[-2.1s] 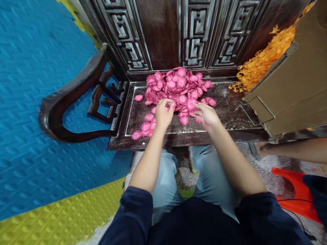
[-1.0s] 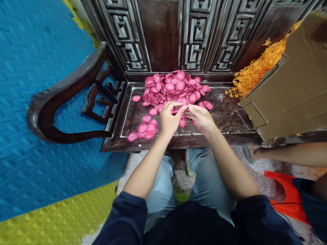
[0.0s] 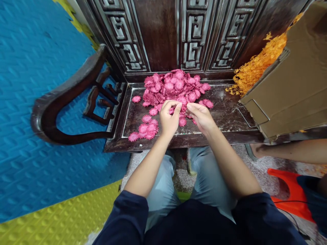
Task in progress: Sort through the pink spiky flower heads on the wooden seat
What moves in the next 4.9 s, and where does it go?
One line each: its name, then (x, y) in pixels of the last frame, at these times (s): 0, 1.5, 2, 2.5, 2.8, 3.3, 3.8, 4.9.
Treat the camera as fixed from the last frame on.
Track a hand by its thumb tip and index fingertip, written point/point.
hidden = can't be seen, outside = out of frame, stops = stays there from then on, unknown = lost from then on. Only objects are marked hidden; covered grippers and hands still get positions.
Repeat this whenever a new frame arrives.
pink spiky flower head: (183, 105) (183, 108) (182, 109) (186, 107) (196, 107) (195, 117) (192, 118) (193, 115)
pink spiky flower head: hidden hidden hidden (175, 105) (173, 104) (181, 105) (184, 105) (185, 107)
left hand: (181, 103)/(181, 107) (181, 103)/(181, 106) (176, 101)/(177, 103) (171, 98)/(171, 101) (169, 97)/(168, 101) (181, 103)/(181, 107) (183, 103)/(183, 107) (183, 105)/(180, 109)
right hand: (187, 106)/(185, 104) (184, 108)/(186, 111) (185, 108)/(186, 110) (192, 106)/(192, 108) (200, 107)/(203, 108) (191, 108)/(190, 113) (186, 108)/(187, 109) (189, 105)/(191, 103)

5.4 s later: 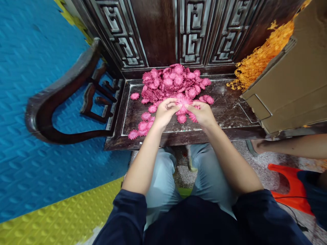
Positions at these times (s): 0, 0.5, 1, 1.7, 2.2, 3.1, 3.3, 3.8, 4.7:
pink spiky flower head: (192, 115) (189, 117) (189, 118) (184, 107) (182, 108) (191, 114) (188, 114) (184, 106) (183, 105)
pink spiky flower head: (183, 103) (181, 103) (179, 103) (146, 117) hidden hidden hidden hidden hidden
left hand: (183, 106)/(178, 102) (183, 110)/(178, 101) (180, 104)/(175, 104) (148, 111)/(146, 112) unknown
right hand: (184, 106)/(188, 111) (179, 109)/(184, 112) (179, 109)/(184, 111) (184, 105)/(187, 108) (180, 108)/(184, 110) (184, 103)/(186, 111) (184, 100)/(186, 111) (189, 99)/(187, 104) (185, 102)/(185, 105)

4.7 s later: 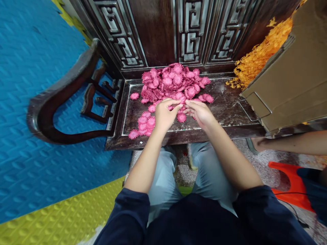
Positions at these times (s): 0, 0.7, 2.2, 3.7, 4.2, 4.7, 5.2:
pink spiky flower head: hidden hidden hidden hidden hidden (165, 94) (156, 106)
left hand: (181, 105)/(183, 103) (182, 105)/(185, 102) (184, 101)/(176, 98) (180, 97)/(174, 100) (181, 98)/(175, 99) (156, 91)/(154, 93) unknown
right hand: (184, 100)/(184, 104) (185, 101)/(185, 101) (188, 96)/(191, 102) (184, 101)/(186, 104) (184, 100)/(186, 104) (190, 98)/(193, 102) (183, 106)/(184, 105)

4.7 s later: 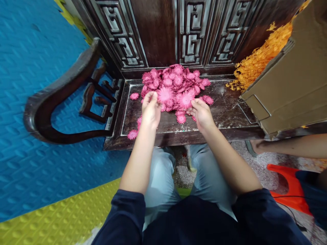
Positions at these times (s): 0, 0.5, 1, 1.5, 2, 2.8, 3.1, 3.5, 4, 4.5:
pink spiky flower head: (186, 99) (179, 108) (181, 108) (180, 107) (182, 107) (181, 106) (180, 106) (182, 103) (182, 102) (181, 99)
pink spiky flower head: (165, 95) (156, 107) (149, 116) (143, 123) stops
right hand: (190, 100)/(193, 104) (183, 108)/(184, 106) (184, 107)/(182, 105) (183, 104)/(183, 105) (182, 104)/(183, 109) (182, 105)/(181, 106) (180, 106)/(180, 106) (186, 98)/(186, 103) (186, 100)/(187, 102) (183, 103)/(184, 95)

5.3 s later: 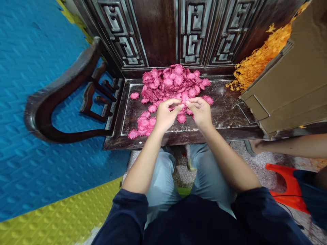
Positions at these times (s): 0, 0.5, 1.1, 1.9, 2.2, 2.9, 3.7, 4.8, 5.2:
left hand: (184, 106)/(183, 105) (184, 106)/(184, 106) (185, 103)/(181, 106) (185, 108)/(182, 101) (185, 109)/(182, 101) (184, 107)/(182, 100) (182, 102)/(181, 98) (184, 103)/(180, 103) (182, 102)/(182, 104)
right hand: (185, 101)/(188, 102) (186, 103)/(187, 105) (185, 104)/(187, 99) (185, 102)/(183, 106) (186, 102)/(184, 108) (186, 101)/(184, 108) (186, 102)/(185, 106) stops

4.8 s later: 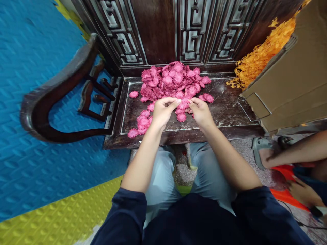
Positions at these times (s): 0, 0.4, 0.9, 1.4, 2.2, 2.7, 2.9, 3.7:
left hand: (184, 101)/(180, 101) (182, 100)/(182, 102) (184, 103)/(182, 105) (186, 104)/(178, 106) (187, 104)/(182, 103) (187, 104)/(179, 101) (185, 104)/(176, 100) (184, 99)/(173, 99)

